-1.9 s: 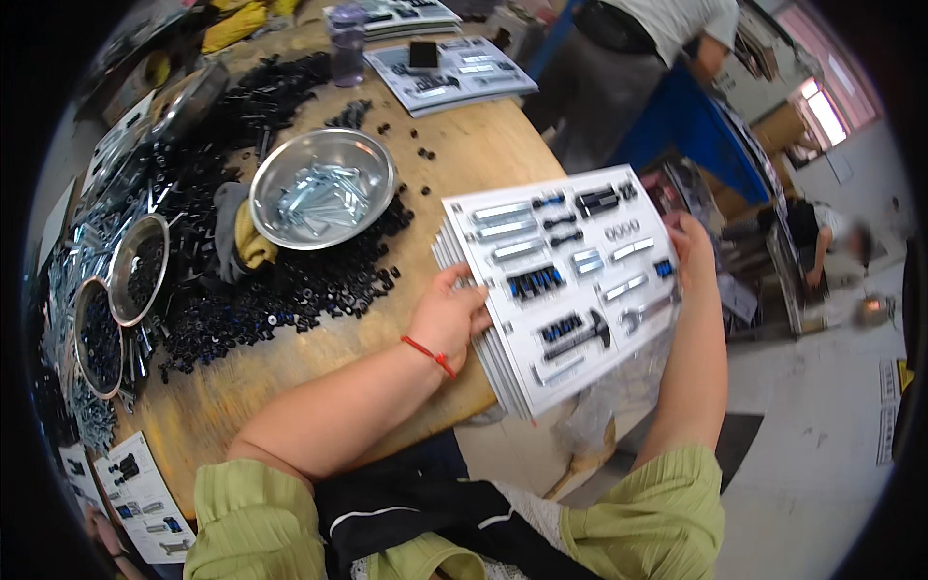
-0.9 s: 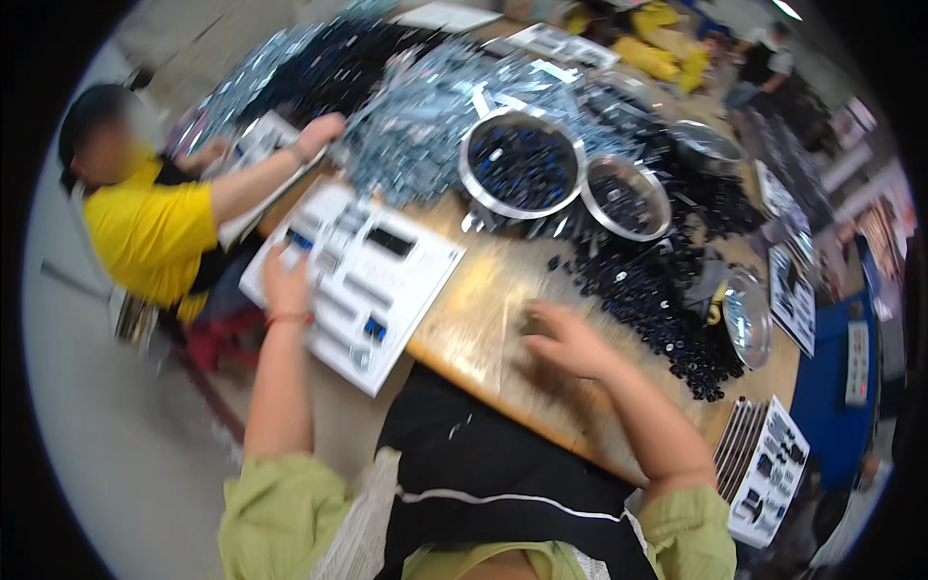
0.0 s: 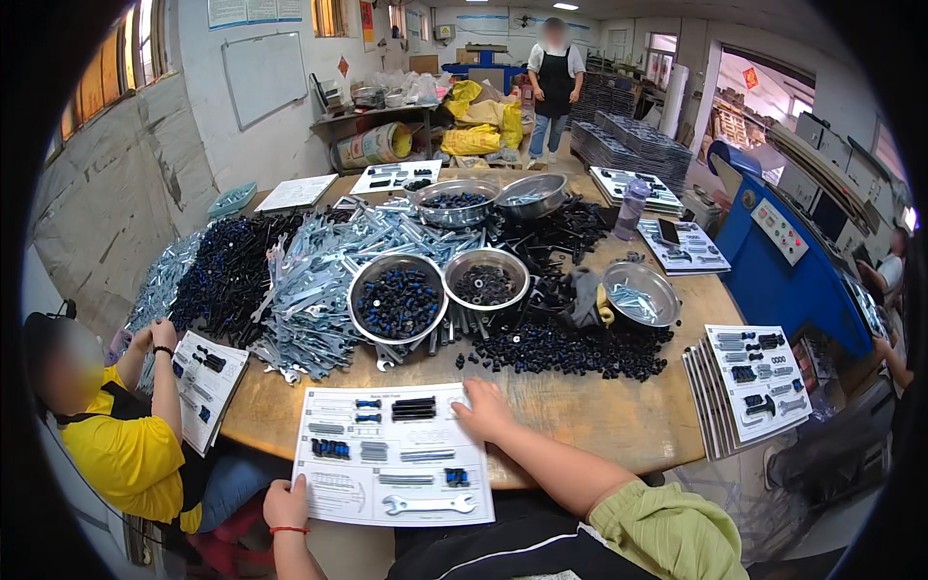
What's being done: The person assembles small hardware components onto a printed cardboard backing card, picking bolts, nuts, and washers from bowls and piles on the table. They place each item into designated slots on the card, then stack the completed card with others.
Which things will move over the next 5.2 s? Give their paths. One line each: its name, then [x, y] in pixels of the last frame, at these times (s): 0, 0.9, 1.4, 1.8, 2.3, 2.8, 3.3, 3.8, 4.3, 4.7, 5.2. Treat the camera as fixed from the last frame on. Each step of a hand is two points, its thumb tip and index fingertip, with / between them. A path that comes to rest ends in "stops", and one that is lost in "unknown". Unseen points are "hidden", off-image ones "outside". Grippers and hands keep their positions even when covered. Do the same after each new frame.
partly filled hardware card with wrench: [392, 454] [551, 449] stops
silver metal tube: hidden hidden hidden hidden hidden hidden [491, 321] [503, 408] stops
silver metal tube: hidden hidden hidden hidden hidden hidden hidden hidden hidden [491, 334] [505, 399]
left hand: [300, 479]/[291, 489] [479, 492]/[451, 493] [518, 158]/[483, 119] [488, 343]/[477, 310] [440, 411]/[437, 402] [441, 409]/[441, 406] [440, 410]/[441, 407] [440, 409]/[442, 407] [443, 409]/[442, 408] [442, 409]/[442, 407] [438, 413]/[437, 413]
right hand: [455, 404]/[467, 384] [620, 391]/[628, 380] [661, 389]/[658, 400] [660, 393]/[655, 405] [669, 383]/[661, 395] [506, 345]/[514, 338] [506, 330]/[515, 327] [529, 415]/[530, 408] [501, 355]/[510, 351] [506, 347]/[512, 345] [527, 406]/[525, 400]

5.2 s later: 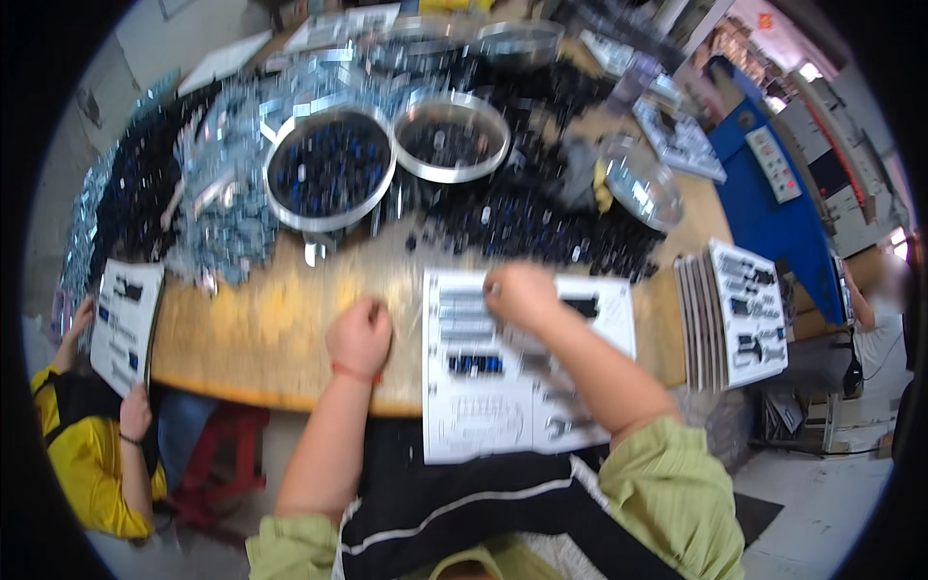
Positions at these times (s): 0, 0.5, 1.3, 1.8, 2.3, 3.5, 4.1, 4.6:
clear water bottle with white lid: hidden outside outside outside outside outside [576, 74] [620, 89]
right hand: [493, 299]/[490, 291] [527, 173]/[533, 178] [468, 113]/[481, 103] [455, 104]/[472, 95] [475, 120]/[486, 108] [562, 109]/[584, 97] [573, 71]/[584, 39] [595, 81]/[617, 74]

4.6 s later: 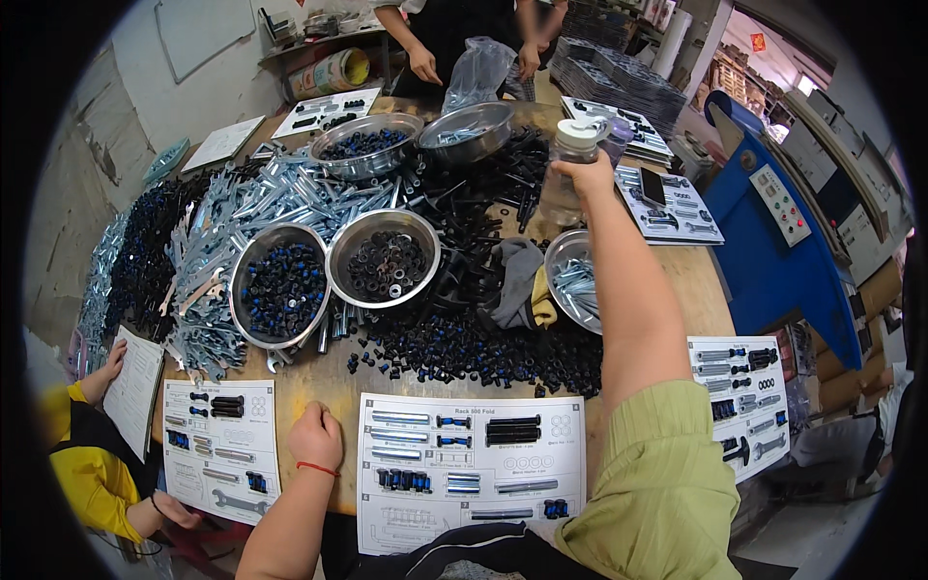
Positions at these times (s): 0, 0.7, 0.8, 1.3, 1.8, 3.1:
clear water bottle with white lid: [570, 171] [545, 190] [559, 189] [574, 191] stops
left hand: [322, 416]/[322, 416] [320, 418]/[319, 417] [323, 416]/[322, 414] [323, 417]/[322, 416] [327, 409]/[323, 408] [297, 251]/[298, 247]
right hand: [546, 165]/[574, 149] [535, 186]/[563, 166] [547, 181]/[574, 166] [565, 186]/[588, 175] [557, 177]/[597, 152] [612, 430]/[616, 442]

